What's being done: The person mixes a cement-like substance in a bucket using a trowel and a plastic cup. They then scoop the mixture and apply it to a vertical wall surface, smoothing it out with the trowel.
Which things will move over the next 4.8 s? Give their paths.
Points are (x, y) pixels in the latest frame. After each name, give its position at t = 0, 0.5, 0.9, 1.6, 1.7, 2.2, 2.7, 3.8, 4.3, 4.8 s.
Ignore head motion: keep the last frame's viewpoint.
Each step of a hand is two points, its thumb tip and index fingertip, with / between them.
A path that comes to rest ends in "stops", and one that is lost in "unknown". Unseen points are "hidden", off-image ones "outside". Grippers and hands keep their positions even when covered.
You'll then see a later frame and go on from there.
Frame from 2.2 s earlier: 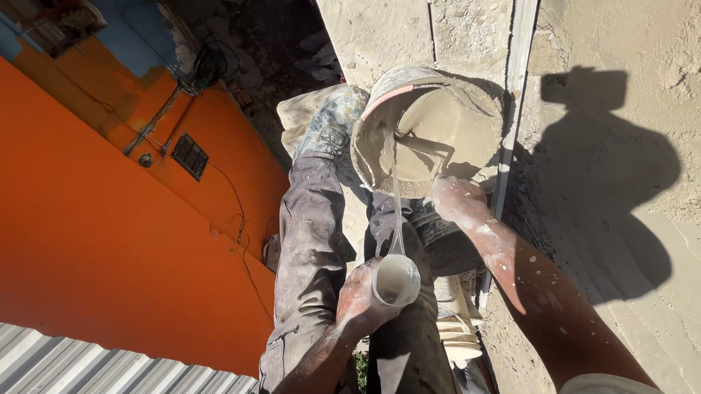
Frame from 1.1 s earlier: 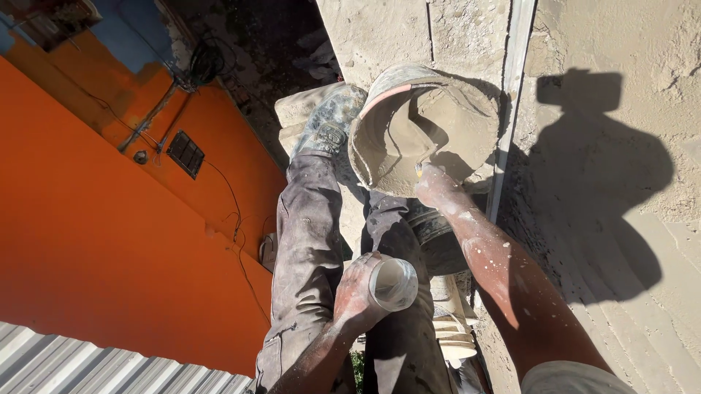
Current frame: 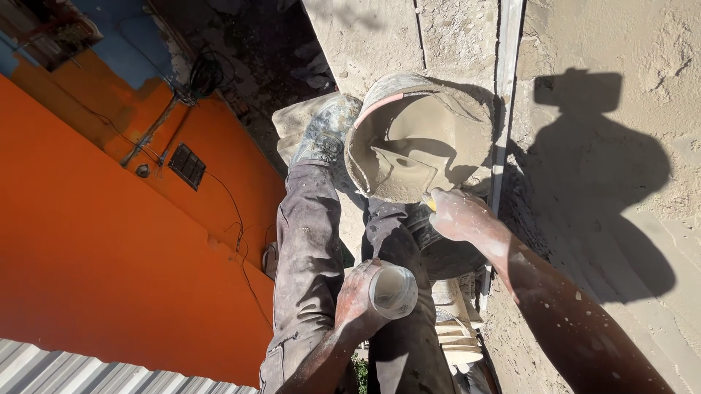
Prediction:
trowel with orange handle: (417, 181) (400, 162) (427, 151) (426, 134) (434, 145) (409, 160) (433, 143) (415, 166) (413, 173) (395, 166)
right hand: (440, 210)/(438, 203) (404, 203)/(404, 196) (420, 194)/(424, 195) (439, 179)/(440, 168) (443, 184)/(442, 172) (436, 195)/(433, 189) (433, 188)/(441, 184) (419, 207)/(421, 205) (427, 207)/(439, 210) (404, 195)/(390, 191)

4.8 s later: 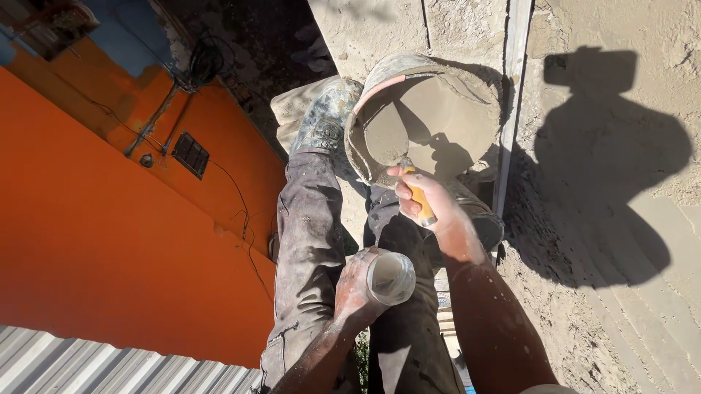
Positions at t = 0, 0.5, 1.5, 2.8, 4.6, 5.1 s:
trowel with orange handle: (395, 150) (423, 112) (423, 161) (423, 161) hidden hidden
clear plastic cup: (390, 278) (388, 278) (420, 312) hidden hidden hidden
left hand: (397, 290)/(385, 255) (395, 290)/(380, 251) (424, 334)/(426, 285) (350, 213)/(345, 174) unknown
right hand: (406, 180)/(390, 176) (414, 155)/(423, 136) (406, 329)/(399, 314) (436, 386)/(427, 382) unknown

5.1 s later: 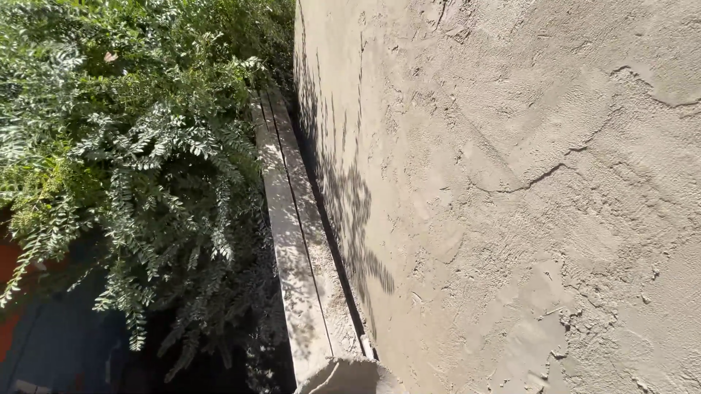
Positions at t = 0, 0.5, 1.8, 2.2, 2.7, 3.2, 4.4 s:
mortar bucket with pink handle grip: hidden outside (309, 253) (301, 258) (295, 261) (295, 273) (293, 273)
trowel with orange handle: hidden outside (390, 307) (376, 307) (336, 330) (358, 310) (349, 311)

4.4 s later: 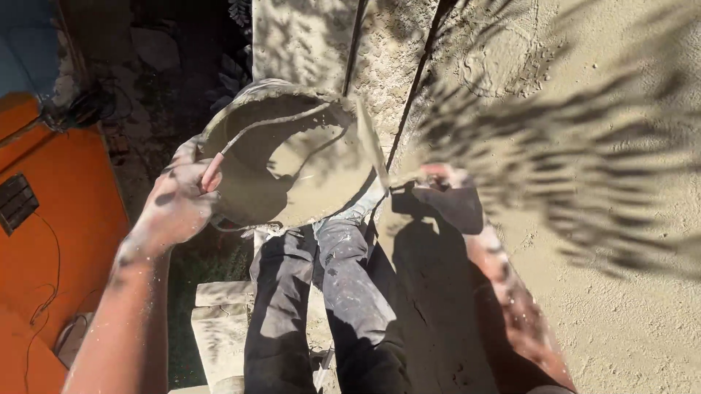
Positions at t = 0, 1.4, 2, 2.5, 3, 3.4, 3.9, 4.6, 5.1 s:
mortar bucket with pink handle grip: (289, 155) (299, 149) (301, 150) (296, 143) (295, 146) (299, 150) (287, 146) (298, 152) (286, 159)
trowel with orange handle: (378, 159) (485, 35) (324, 170) (398, 123) (454, 147) (337, 152) (422, 133) (332, 144) (399, 185)
left hand: (216, 189)/(211, 188) (208, 186)/(213, 182) (240, 196)/(235, 191) (222, 175)/(217, 173) (240, 186)/(233, 185) (240, 201)/(235, 199) (206, 165)/(202, 166) (233, 196)/(228, 192) (209, 197)/(211, 194)
right hand: (417, 197)/(430, 189) (502, 65)/(495, 74) (340, 190)/(341, 180) (440, 150)/(443, 135) (447, 192)/(446, 185) (351, 176)/(354, 159) (432, 170)/(431, 168) (351, 169)/(353, 152) (410, 219)/(407, 235)

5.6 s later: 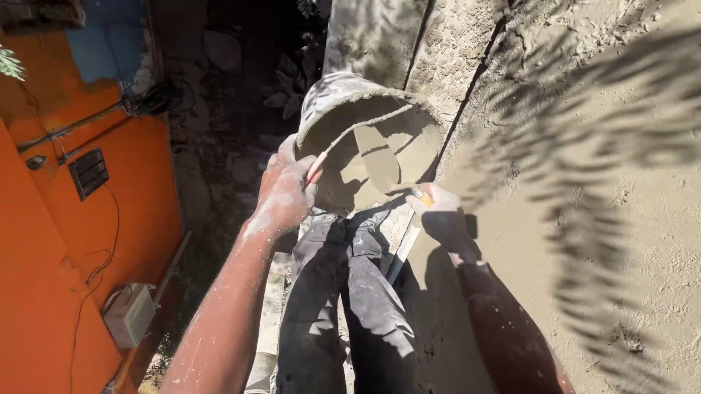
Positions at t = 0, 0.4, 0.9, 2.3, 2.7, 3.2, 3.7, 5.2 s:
mortar bucket with pink handle grip: (368, 144) (360, 182) (339, 186) (351, 273) (382, 300) (340, 248) (381, 273) (481, 211)
trowel with orange handle: (383, 170) (383, 191) (504, 198) (439, 294) (422, 259) (564, 182) (402, 262) (500, 190)
left hand: (312, 183)/(310, 184) (299, 213)/(296, 215) (283, 229)/(280, 229) (297, 331)/(297, 324) (311, 355)/(310, 355) (290, 315)/(286, 314) (310, 351)/(315, 336) (368, 278)/(364, 252)
right hand: (409, 202)/(414, 192) (395, 222)/(403, 210) (503, 237)/(496, 248) (468, 350)/(464, 332) (444, 293)/(452, 284) (561, 236)/(569, 236) (426, 282)/(423, 267) (553, 237)/(558, 220)

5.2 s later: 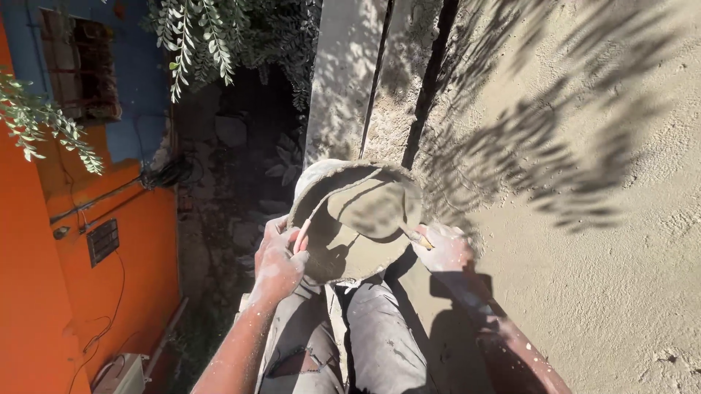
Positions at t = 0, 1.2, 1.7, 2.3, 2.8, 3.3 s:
mortar bucket with pink handle grip: (355, 220) (344, 175) (297, 154) (314, 152) (305, 103) (350, 91)
trowel with orange handle: (384, 216) (376, 188) (498, 122) (364, 170) (467, 93) (381, 148)
left hand: (304, 253)/(302, 241) (292, 215)/(290, 212) (261, 202)/(257, 197) (264, 200)/(260, 196) (270, 160)/(267, 155) (317, 148)/(315, 148)
right hand: (414, 239)/(416, 230) (403, 210)/(418, 213) (476, 170)/(489, 168) (388, 194)/(396, 190) (485, 131)/(487, 134) (406, 168)/(412, 155)

